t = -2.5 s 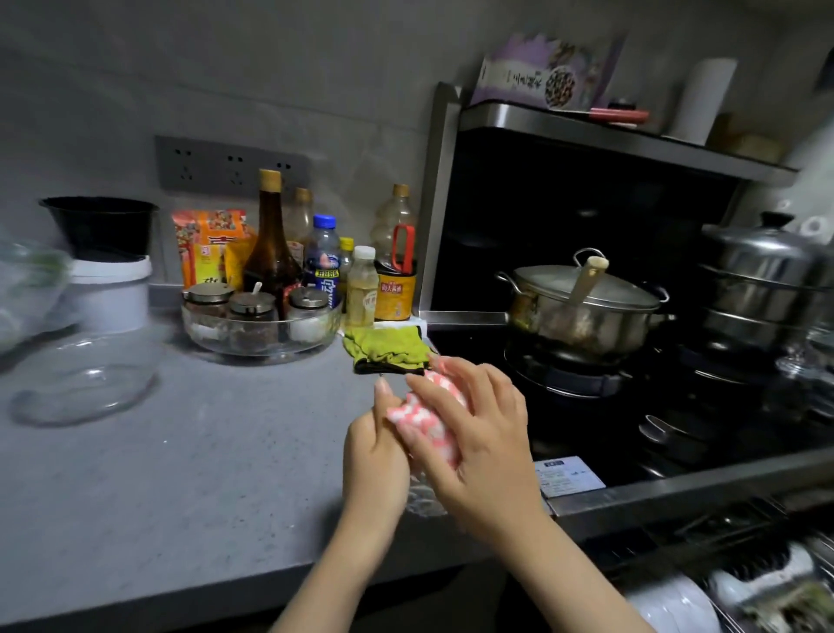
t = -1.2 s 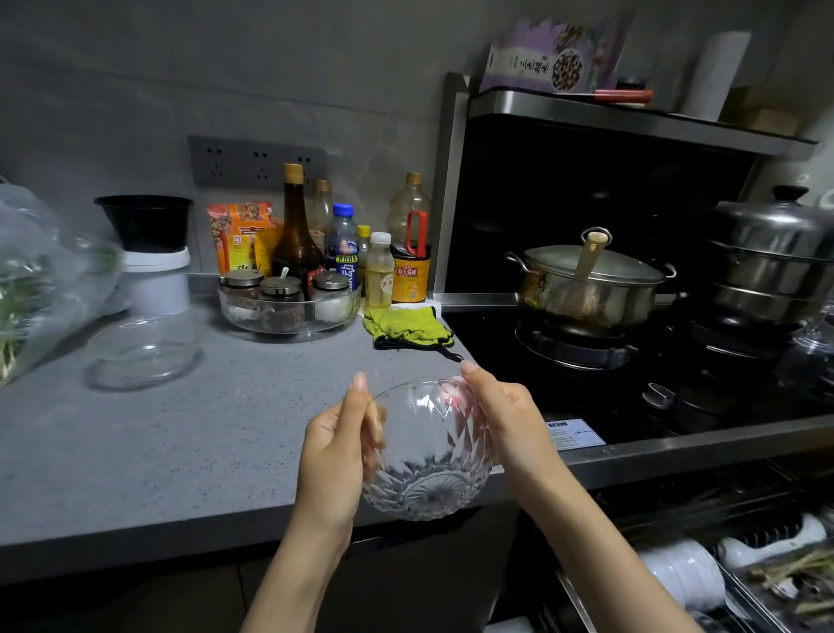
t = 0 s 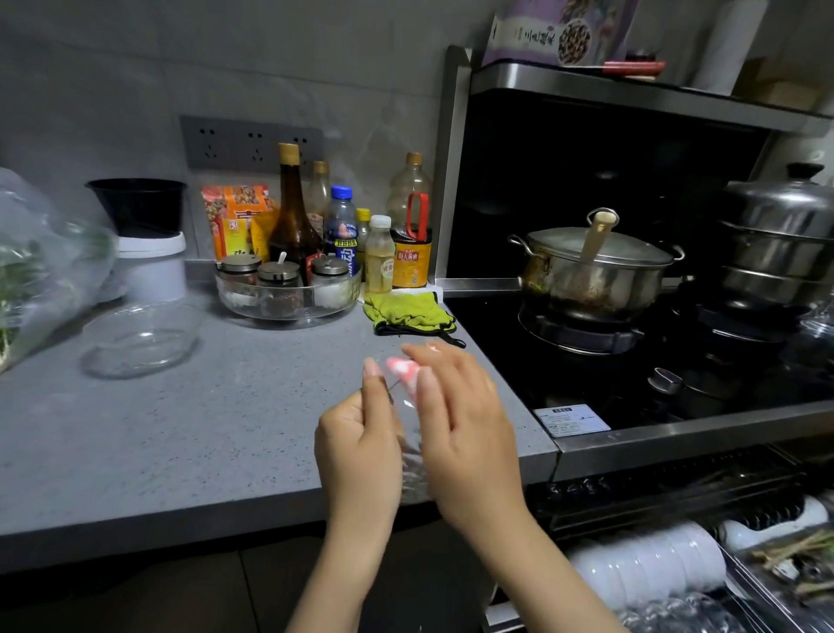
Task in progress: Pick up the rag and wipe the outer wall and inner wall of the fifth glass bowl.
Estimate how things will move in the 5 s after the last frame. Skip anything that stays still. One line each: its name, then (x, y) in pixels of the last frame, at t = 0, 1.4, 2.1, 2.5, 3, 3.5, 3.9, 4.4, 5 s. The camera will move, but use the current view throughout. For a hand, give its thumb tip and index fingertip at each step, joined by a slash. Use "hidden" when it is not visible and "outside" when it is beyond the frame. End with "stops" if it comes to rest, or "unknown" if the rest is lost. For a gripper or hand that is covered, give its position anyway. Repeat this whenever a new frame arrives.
pink and white striped rag: (407, 375) (444, 374) (457, 416) (460, 379) (445, 368) (449, 401) (441, 400) (460, 412) (435, 396)
cut-pattern glass bowl: (413, 444) (415, 436) (434, 471) (437, 455) (433, 449) (439, 476) (417, 438) (423, 461) (406, 429)
left hand: (375, 360)/(402, 439) (361, 362)/(374, 438) (381, 390)/(381, 474) (428, 364)/(380, 444) (393, 362)/(386, 451) (449, 390)/(407, 449) (385, 366)/(382, 447) (391, 366)/(372, 445) (359, 356)/(366, 428)
right hand: (423, 372)/(390, 353) (456, 379)/(411, 348) (451, 378)/(475, 446) (471, 354)/(431, 399) (448, 356)/(414, 359) (450, 371)/(472, 448) (434, 407)/(433, 350) (462, 380)/(456, 439) (438, 409)/(439, 343)

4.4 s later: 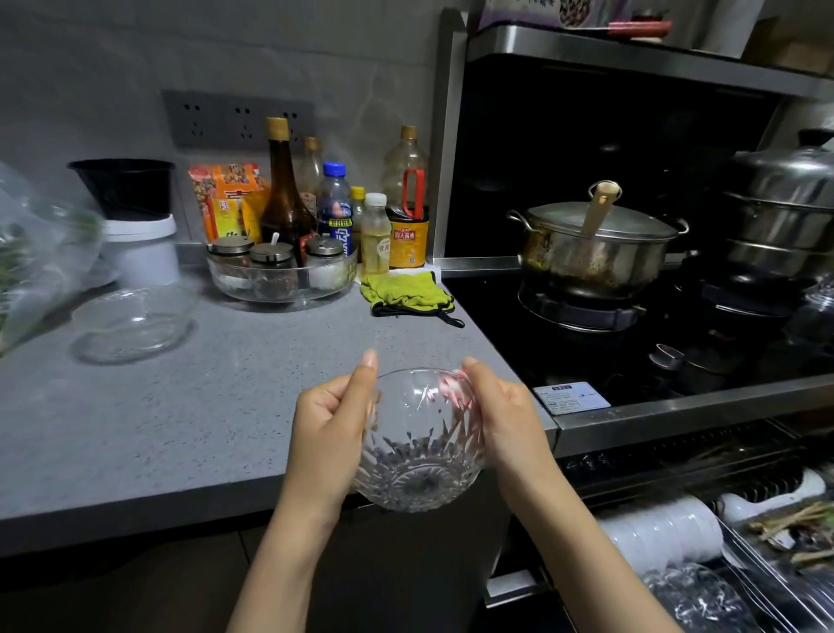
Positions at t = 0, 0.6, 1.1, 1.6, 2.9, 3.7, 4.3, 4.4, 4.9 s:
pink and white striped rag: (456, 390) (429, 374) (465, 378) (442, 357) (421, 367) (462, 400) (452, 427) (457, 424) (442, 423)
cut-pattern glass bowl: (418, 440) (400, 409) (418, 418) (418, 425) (409, 434) (421, 410) (415, 406) (415, 407) (413, 422)
left hand: (383, 345)/(367, 425) (350, 335)/(359, 408) (364, 325)/(374, 395) (377, 339)/(366, 425) (383, 344)/(385, 419) (395, 347)/(418, 377) (367, 376)/(386, 348) (366, 377)/(382, 347) (371, 381)/(389, 356)
right hand: (458, 358)/(452, 417) (432, 387)/(433, 320) (470, 347)/(436, 389) (457, 366)/(424, 329) (424, 372)/(405, 335) (473, 372)/(455, 420) (427, 498)/(416, 444) (424, 513)/(411, 448) (449, 477)/(419, 452)

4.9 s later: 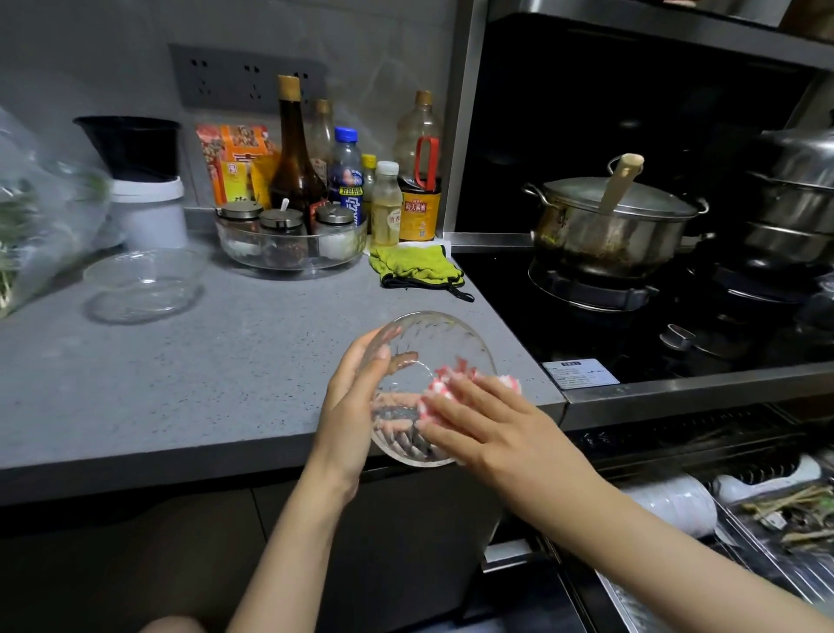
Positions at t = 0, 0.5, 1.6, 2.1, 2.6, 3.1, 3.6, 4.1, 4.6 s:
pink and white striped rag: (453, 392) (453, 394) (412, 394) (419, 394) (408, 394) (412, 398) (413, 405) (406, 415) (447, 395)
cut-pattern glass bowl: (426, 388) (427, 388) (443, 365) (438, 366) (424, 360) (434, 370) (435, 372) (432, 378) (428, 402)
left hand: (386, 346)/(403, 322) (393, 349)/(405, 325) (426, 357)/(427, 331) (409, 352)/(412, 319) (410, 345)/(406, 314) (399, 347)/(408, 325) (411, 350)/(415, 334) (397, 348)/(411, 327) (399, 352)/(426, 349)
right hand: (459, 443)/(430, 419) (446, 441)/(424, 422) (398, 419)/(383, 394) (402, 424)/(383, 397) (394, 423)/(376, 398) (392, 426)/(378, 401) (396, 431)/(385, 404) (391, 441)/(377, 410) (434, 485)/(426, 406)

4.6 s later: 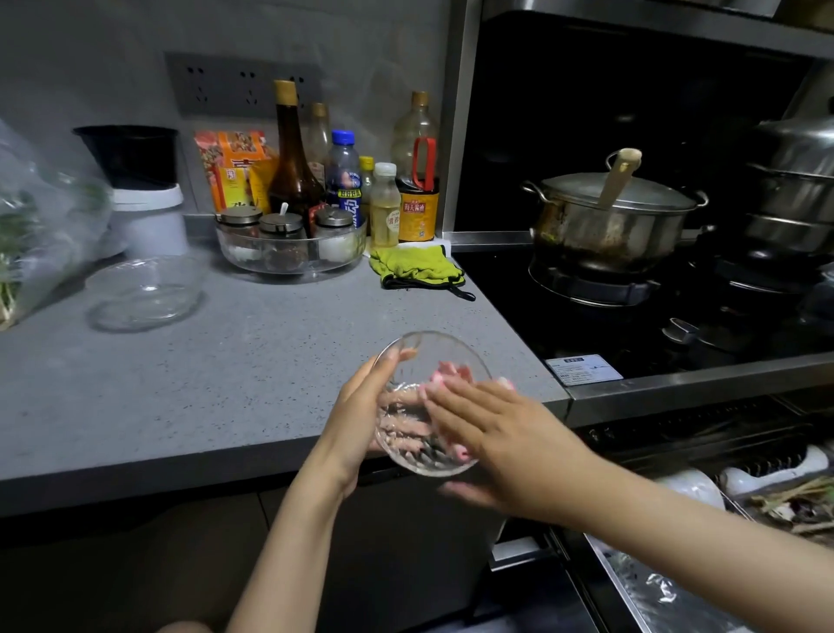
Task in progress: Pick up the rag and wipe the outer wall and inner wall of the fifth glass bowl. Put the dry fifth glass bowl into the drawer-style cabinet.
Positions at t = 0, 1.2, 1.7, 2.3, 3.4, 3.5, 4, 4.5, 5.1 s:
pink and white striped rag: (451, 394) (452, 350) (448, 357) (418, 309) (479, 288) (495, 309) (506, 362) stops
cut-pattern glass bowl: (431, 402) (418, 344) (404, 332) (396, 344) (415, 314) (391, 306) (473, 339) (717, 459) (787, 512)
left hand: (402, 353)/(428, 349) (346, 329)/(405, 320) (331, 301)/(377, 303) (344, 298)/(379, 324) (358, 270)/(364, 312) (336, 264)/(346, 300) (434, 291)/(437, 322) (714, 398)/(671, 429) (718, 554)/(660, 488)
right hand: (440, 485)/(429, 406) (410, 373)/(412, 361) (445, 317)/(422, 343) (406, 345)/(389, 288) (481, 290)/(460, 258) (488, 309)/(473, 283) (562, 318)/(533, 307) (773, 457)/(707, 431) (789, 491)/(768, 482)

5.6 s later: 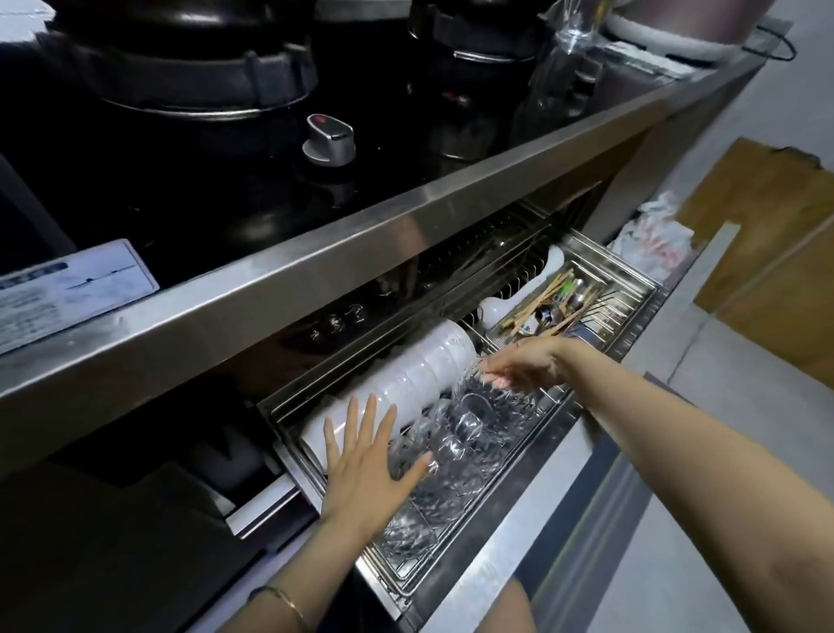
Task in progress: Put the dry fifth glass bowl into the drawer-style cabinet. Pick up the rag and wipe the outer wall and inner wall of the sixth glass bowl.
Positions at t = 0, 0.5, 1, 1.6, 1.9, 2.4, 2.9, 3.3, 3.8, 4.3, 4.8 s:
cut-pattern glass bowl: (493, 402) (479, 419) (475, 426) (476, 441) (476, 441) hidden hidden hidden hidden hidden hidden
left hand: (433, 454)/(392, 394) (432, 455)/(393, 396) (431, 454)/(394, 397) (437, 436)/(427, 379) (81, 478)/(146, 333) unknown
right hand: (473, 367)/(488, 385) (458, 390)/(468, 407) (461, 403)/(479, 417) (486, 377)/(474, 368) (286, 376)/(265, 322) outside unknown

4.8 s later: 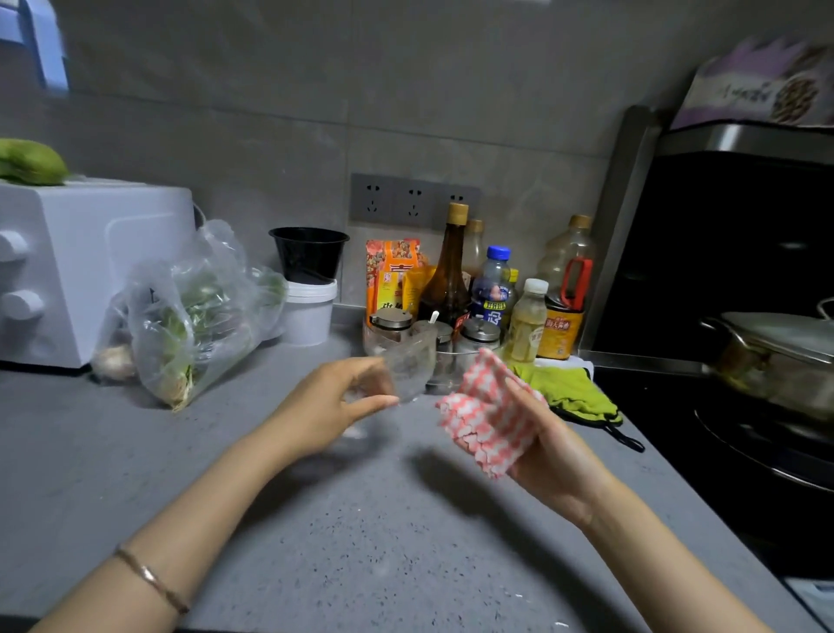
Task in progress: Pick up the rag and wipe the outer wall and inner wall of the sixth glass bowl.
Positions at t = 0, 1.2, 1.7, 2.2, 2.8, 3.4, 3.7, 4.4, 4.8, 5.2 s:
pink and white striped rag: (489, 415) (615, 479) (692, 512) (686, 547) (631, 518) (755, 607) (711, 511) (751, 550) (644, 535) (672, 540)
smooth clear glass bowl: (395, 368) (671, 561) (712, 623) outside outside outside outside outside outside outside
left hand: (397, 401)/(390, 399) (629, 459)/(678, 521) (694, 518)/(717, 622) (693, 524)/outside (660, 520)/outside (655, 539)/outside (715, 511)/outside (738, 544)/outside (677, 504)/(682, 623) (684, 511)/outside
right hand: (504, 382)/(477, 366) (671, 490)/(622, 430) (719, 470)/(660, 487) (738, 518)/(712, 601) (708, 568)/(646, 478) (767, 507)/outside (833, 543)/(698, 517) (769, 513)/outside (733, 607)/(674, 490) (753, 604)/(709, 481)

